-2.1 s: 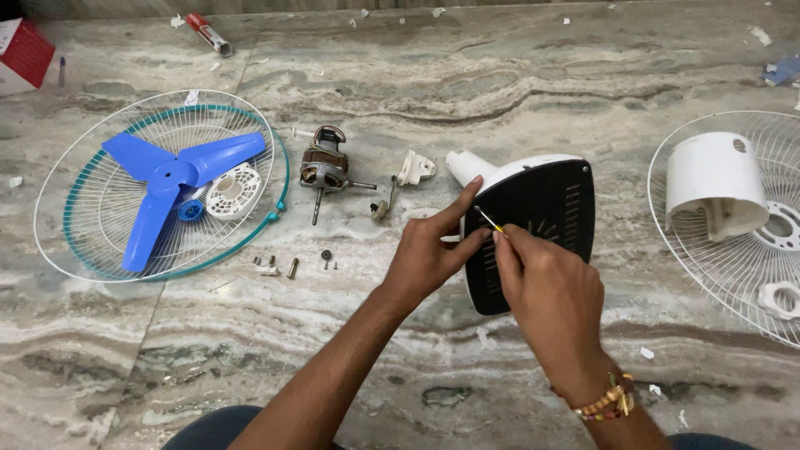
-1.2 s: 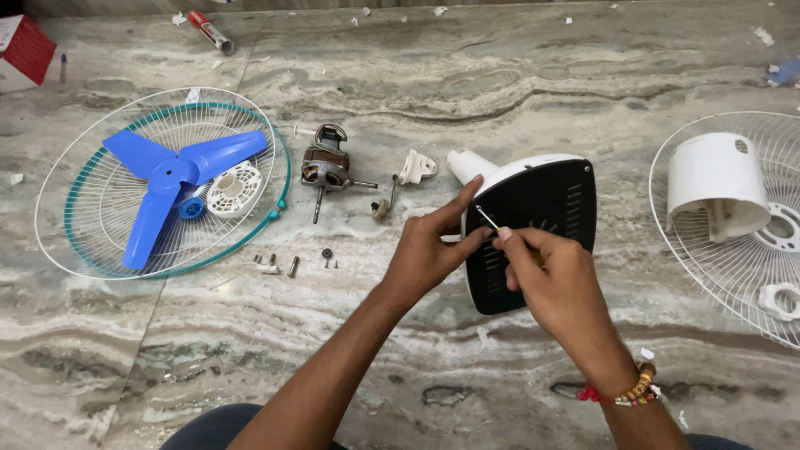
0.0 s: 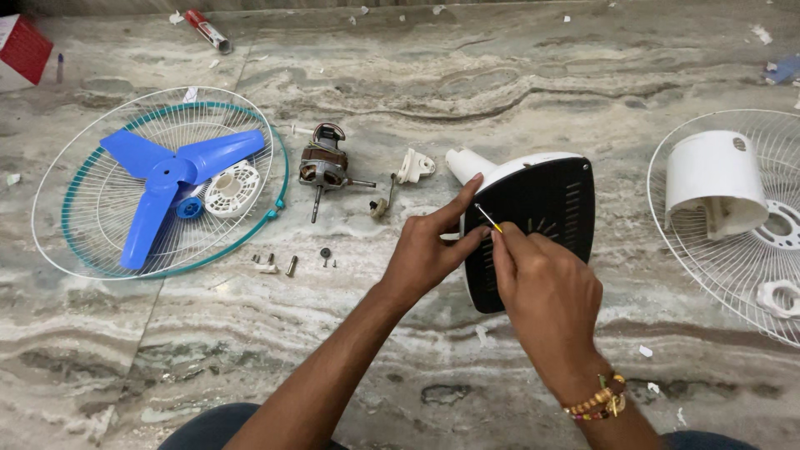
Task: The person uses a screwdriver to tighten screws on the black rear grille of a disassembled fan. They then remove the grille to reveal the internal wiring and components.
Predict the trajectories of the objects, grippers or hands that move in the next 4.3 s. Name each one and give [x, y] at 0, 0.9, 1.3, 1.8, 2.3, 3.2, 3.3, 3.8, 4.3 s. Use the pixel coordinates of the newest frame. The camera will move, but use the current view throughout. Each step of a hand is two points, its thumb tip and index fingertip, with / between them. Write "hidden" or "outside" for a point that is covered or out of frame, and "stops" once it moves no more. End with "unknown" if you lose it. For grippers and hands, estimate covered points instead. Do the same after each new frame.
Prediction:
right hand: [496, 241]/[504, 233] [501, 232]/[487, 259] [507, 230]/[489, 255] [507, 227]/[489, 249] [498, 235]/[504, 231] [497, 232]/[500, 233] [498, 232]/[504, 227] [501, 240]/[508, 232] [499, 232]/[505, 231]

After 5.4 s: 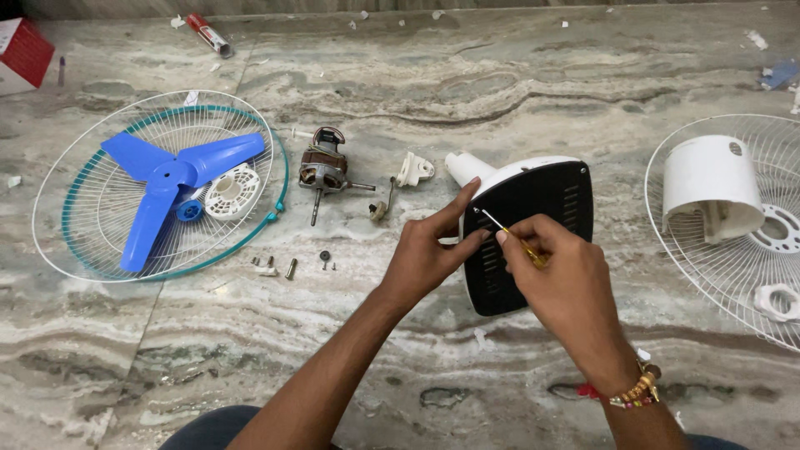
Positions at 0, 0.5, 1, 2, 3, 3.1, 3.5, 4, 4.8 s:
yellow-handled screwdriver: [514, 238] [505, 237] [500, 230] [500, 234] [498, 234] [495, 232] [497, 230] [519, 235] [501, 234]
right hand: [503, 238]/[508, 238] [495, 238]/[503, 240] [500, 244]/[513, 241] [503, 234]/[498, 246] [498, 238]/[495, 248] [497, 236]/[494, 242] [500, 238]/[507, 237] [512, 235]/[517, 235] [500, 236]/[502, 241]

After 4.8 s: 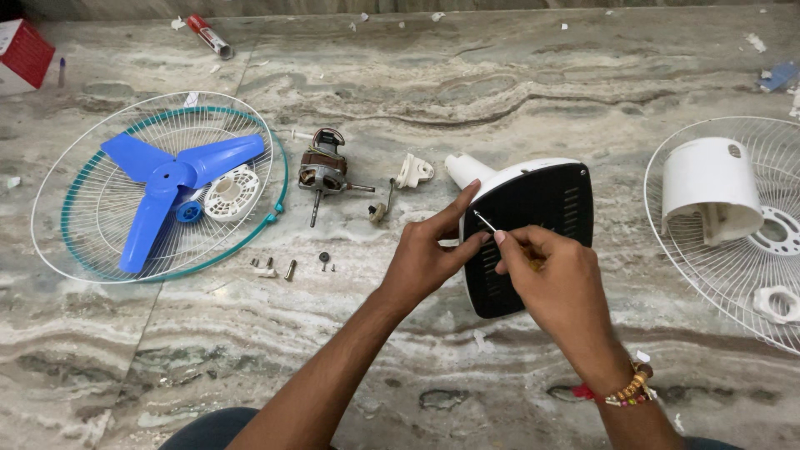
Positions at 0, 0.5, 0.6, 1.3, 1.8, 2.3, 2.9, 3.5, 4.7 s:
right hand: [500, 236]/[502, 242] [497, 237]/[506, 233] [498, 239]/[506, 231] [501, 238]/[506, 238] [502, 236]/[509, 235] [501, 238]/[508, 237] [502, 233]/[511, 238] [504, 233]/[510, 230] [516, 243]/[524, 229]

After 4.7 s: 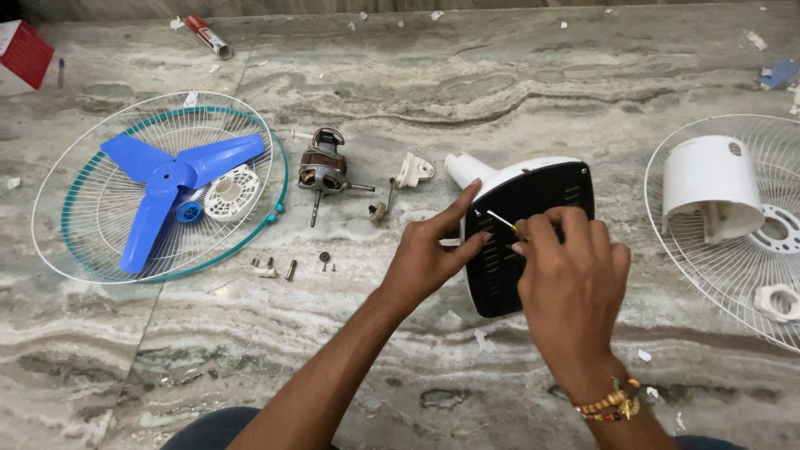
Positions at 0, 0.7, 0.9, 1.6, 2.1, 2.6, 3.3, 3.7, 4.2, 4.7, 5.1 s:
yellow-handled screwdriver: [514, 228] [513, 239] [512, 239] [498, 226] [516, 231] [501, 237] [501, 236] [502, 237] [503, 238] [502, 237] [499, 230]
right hand: [520, 241]/[528, 227] [508, 241]/[512, 240] [507, 237]/[513, 234] [508, 237]/[508, 222] [516, 238]/[522, 231] [497, 239]/[502, 239] [495, 238]/[504, 236] [497, 240]/[503, 240] [498, 237]/[504, 239] [497, 235]/[503, 237] [498, 238]/[508, 233]

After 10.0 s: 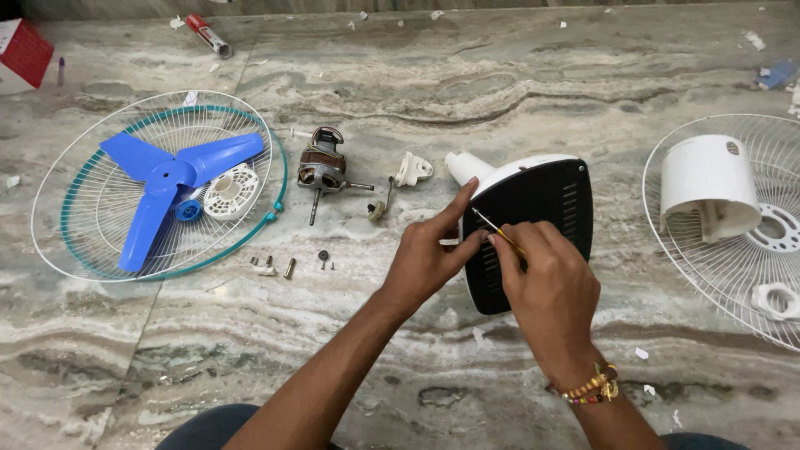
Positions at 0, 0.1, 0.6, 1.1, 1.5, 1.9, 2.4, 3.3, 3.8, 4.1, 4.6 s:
yellow-handled screwdriver: [501, 233] [499, 229] [509, 232] [560, 218] [551, 231] [548, 230] [537, 231] [521, 230] [562, 215] [559, 221] [549, 226]
small silver screw: [475, 210] [475, 210] [475, 210] [475, 210] [475, 210] [475, 210] [475, 210] [494, 212] [504, 212] [522, 205] [516, 212]
left hand: [485, 238]/[474, 175] [486, 238]/[474, 175] [490, 241]/[479, 178] [487, 241]/[476, 178] [483, 240]/[473, 177] [490, 243]/[479, 180] [492, 248]/[486, 186] [494, 252]/[491, 189] [491, 248]/[484, 182] [478, 241]/[473, 176] [478, 232]/[465, 177]
right hand: [496, 238]/[508, 234] [494, 242]/[506, 227] [499, 244]/[519, 233] [529, 213]/[529, 228] [503, 233]/[500, 238] [503, 229]/[501, 224] [494, 229]/[496, 223] [492, 227]/[499, 222] [518, 219]/[511, 213] [532, 213]/[515, 217] [521, 216]/[508, 222]

